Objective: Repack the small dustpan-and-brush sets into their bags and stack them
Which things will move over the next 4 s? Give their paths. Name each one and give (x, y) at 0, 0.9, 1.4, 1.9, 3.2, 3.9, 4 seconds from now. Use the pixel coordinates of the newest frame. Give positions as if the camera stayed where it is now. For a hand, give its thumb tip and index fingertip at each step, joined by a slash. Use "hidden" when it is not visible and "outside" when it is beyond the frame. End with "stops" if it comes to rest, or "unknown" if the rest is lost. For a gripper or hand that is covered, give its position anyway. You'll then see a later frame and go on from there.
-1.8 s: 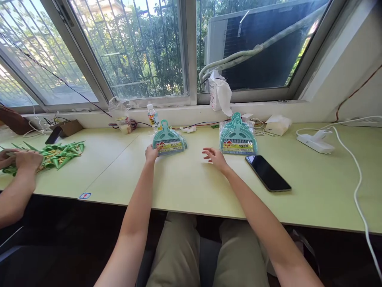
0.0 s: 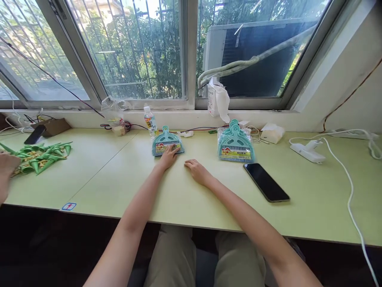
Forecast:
teal dustpan: (235, 143) (235, 143) (235, 143) (235, 143) (237, 141) (199, 149) (199, 149)
small teal hand brush: (235, 145) (235, 145) (235, 145) (235, 145) (238, 143) (199, 151) (200, 151)
yellow paper label card: (235, 154) (235, 154) (235, 154) (235, 154) (239, 150) (201, 158) (200, 159)
clear plastic bag: (235, 143) (235, 143) (235, 143) (235, 143) (238, 141) (200, 149) (200, 150)
left hand: (176, 154)/(180, 148) (157, 149)/(161, 145) (169, 150)/(173, 148) (171, 154)/(178, 148) (176, 153)/(179, 145) (192, 151)/(192, 150) (191, 150)/(191, 149)
right hand: (191, 167)/(183, 165) (176, 153)/(172, 147) (176, 153)/(173, 148) (190, 147)/(186, 142) (262, 143)/(261, 145) (212, 158)/(209, 156) (207, 162)/(204, 162)

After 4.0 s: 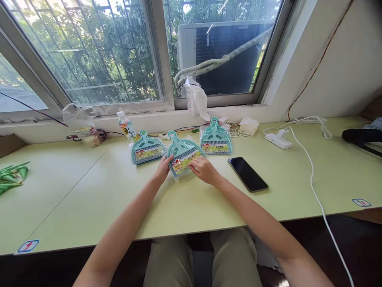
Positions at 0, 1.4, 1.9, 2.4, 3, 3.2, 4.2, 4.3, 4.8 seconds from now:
teal dustpan: (183, 152) (189, 159) (190, 158) (187, 155) (181, 157) (181, 159) (181, 164) stops
small teal hand brush: (183, 154) (190, 159) (191, 159) (188, 155) (181, 159) (182, 160) (184, 164) stops
yellow paper label card: (185, 162) (196, 164) (197, 162) (194, 161) (215, 169) (220, 173) (220, 178) stops
clear plastic bag: (183, 154) (147, 152) (138, 185) (118, 191) stops
left hand: (174, 155)/(175, 153) (128, 151)/(135, 146) (134, 172)/(135, 170) (169, 151)/(174, 153) (164, 154)/(167, 151) (165, 155)/(166, 151) (176, 160)/(179, 151) stops
right hand: (191, 165)/(188, 165) (199, 157)/(202, 152) (202, 155)/(204, 151) (201, 155)/(202, 150) (214, 166)/(209, 157) (214, 164)/(210, 154) (182, 158)/(188, 158) (182, 157)/(188, 157) (181, 158)/(186, 163)

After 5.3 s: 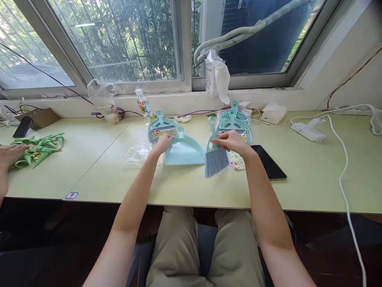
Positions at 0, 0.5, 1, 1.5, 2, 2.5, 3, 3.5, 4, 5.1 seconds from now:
teal dustpan: (184, 151) (185, 160) (183, 161) (184, 160) (183, 161) (183, 161) (208, 169) (208, 169) (209, 169) (190, 135)
small teal hand brush: (215, 154) (219, 161) (219, 163) (219, 163) (218, 163) (222, 157) (208, 168) (208, 168) (209, 168) (191, 136)
yellow paper label card: (236, 161) (236, 161) (236, 161) (236, 161) (236, 161) (236, 161) (236, 161) (236, 161) (236, 161) (232, 155)
left hand: (172, 136)/(173, 143) (178, 146)/(173, 151) (176, 145)/(172, 149) (173, 139)/(170, 146) (177, 145)/(172, 149) (175, 148)/(171, 151) (191, 157)/(190, 158) (189, 151)/(193, 150) (188, 152)/(192, 153) (185, 139)/(183, 133)
right hand: (211, 141)/(218, 148) (215, 152)/(221, 151) (214, 152)/(220, 152) (220, 144)/(223, 147) (215, 153)/(220, 152) (216, 148)/(220, 149) (200, 158)/(203, 158) (201, 157)/(204, 157) (201, 159)/(204, 158) (229, 158)/(230, 151)

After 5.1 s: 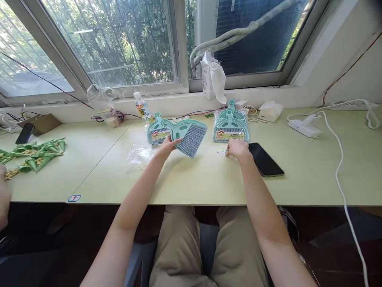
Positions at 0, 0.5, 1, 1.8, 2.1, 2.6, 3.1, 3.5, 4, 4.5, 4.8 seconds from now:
teal dustpan: (187, 136) (185, 134) (183, 135) (186, 139) (191, 142) (191, 139) (190, 136) (193, 135) (194, 136) (204, 129) (205, 127)
small teal hand brush: (188, 136) (186, 135) (184, 136) (187, 140) (193, 143) (193, 140) (191, 137) (195, 135) (196, 136) (205, 129) (206, 127)
yellow paper label card: (229, 153) (229, 161) (223, 163) (214, 168) (198, 151) (199, 145) (196, 141) (207, 135) (209, 138) (217, 130) (217, 127)
clear plastic bag: (141, 157) (141, 157) (141, 157) (141, 157) (141, 157) (141, 157) (141, 157) (150, 159) (152, 168) (173, 115) (177, 122)
left hand: (182, 139)/(180, 133) (182, 140)/(178, 132) (181, 140)/(177, 132) (183, 142)/(180, 133) (189, 147)/(188, 139) (189, 148)/(186, 137) (188, 145)/(185, 133) (144, 167)/(144, 150) (144, 175)/(145, 178) (168, 126)/(169, 126) (172, 136)/(175, 133)
right hand: (227, 156)/(228, 150) (223, 159)/(222, 153) (215, 158)/(214, 152) (209, 155)/(211, 153) (204, 138)/(209, 139) (206, 136)/(212, 131) (196, 143)/(198, 141) (200, 141)/(201, 139) (202, 142)/(203, 139) (210, 135)/(213, 134) (211, 133)/(213, 132)

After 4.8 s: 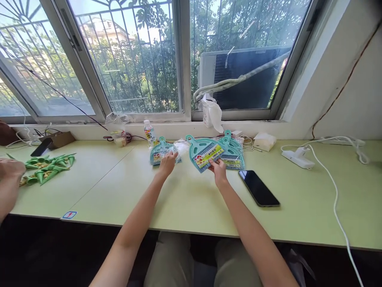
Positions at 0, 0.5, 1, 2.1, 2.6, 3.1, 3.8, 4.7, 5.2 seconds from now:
teal dustpan: (204, 152) (197, 157) (198, 158) (198, 159) (201, 156) (197, 156) (198, 154) (199, 155) (202, 155)
small teal hand brush: (205, 152) (198, 157) (199, 158) (198, 159) (202, 156) (198, 156) (199, 155) (200, 155) (203, 156)
yellow paper label card: (209, 155) (204, 159) (206, 160) (203, 160) (206, 159) (204, 159) (203, 160) (204, 161) (207, 164)
clear plastic bag: (178, 148) (172, 145) (167, 147) (183, 148) (191, 144) (189, 148) (195, 149) (198, 151) (201, 152)
left hand: (174, 158)/(177, 156) (175, 161)/(173, 151) (165, 159)/(168, 149) (180, 160)/(186, 150) (188, 161)/(187, 149) (181, 151)/(182, 149) (194, 161)/(193, 156) (196, 163)/(190, 158) (201, 167)/(195, 160)
right hand: (209, 159)/(211, 157) (204, 161)/(206, 159) (206, 162)/(207, 159) (203, 162)/(206, 160) (205, 161)/(208, 159) (202, 161)/(205, 160) (201, 161)/(205, 160) (202, 162)/(205, 161) (214, 157)/(213, 159)

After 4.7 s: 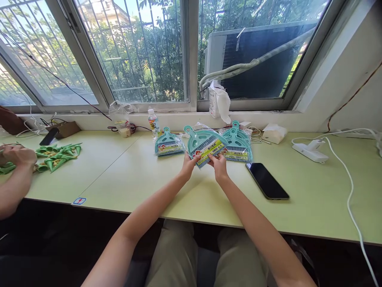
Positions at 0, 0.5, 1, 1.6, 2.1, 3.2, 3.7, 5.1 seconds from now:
teal dustpan: (205, 145) (208, 146) (205, 145) (209, 142) (207, 143) (202, 149) (204, 151) (181, 153)
small teal hand brush: (206, 146) (209, 147) (205, 146) (209, 143) (207, 144) (202, 149) (204, 151) (181, 154)
yellow paper label card: (210, 151) (213, 155) (209, 151) (213, 149) (209, 148) (203, 155) (206, 156) (181, 161)
clear plastic bag: (205, 141) (208, 142) (205, 142) (209, 142) (207, 143) (202, 149) (204, 151) (181, 153)
left hand: (202, 154)/(196, 148) (207, 158)/(201, 151) (203, 155)/(198, 147) (204, 155)/(206, 151) (203, 157)/(203, 152) (195, 161)/(197, 160) (194, 150)/(199, 154) (157, 150)/(154, 151)
right hand: (208, 153)/(210, 152) (221, 148)/(219, 150) (214, 149)/(215, 149) (213, 151)/(217, 149) (213, 148)/(213, 149) (220, 148)/(219, 150) (216, 154)/(221, 150) (190, 161)/(193, 156)

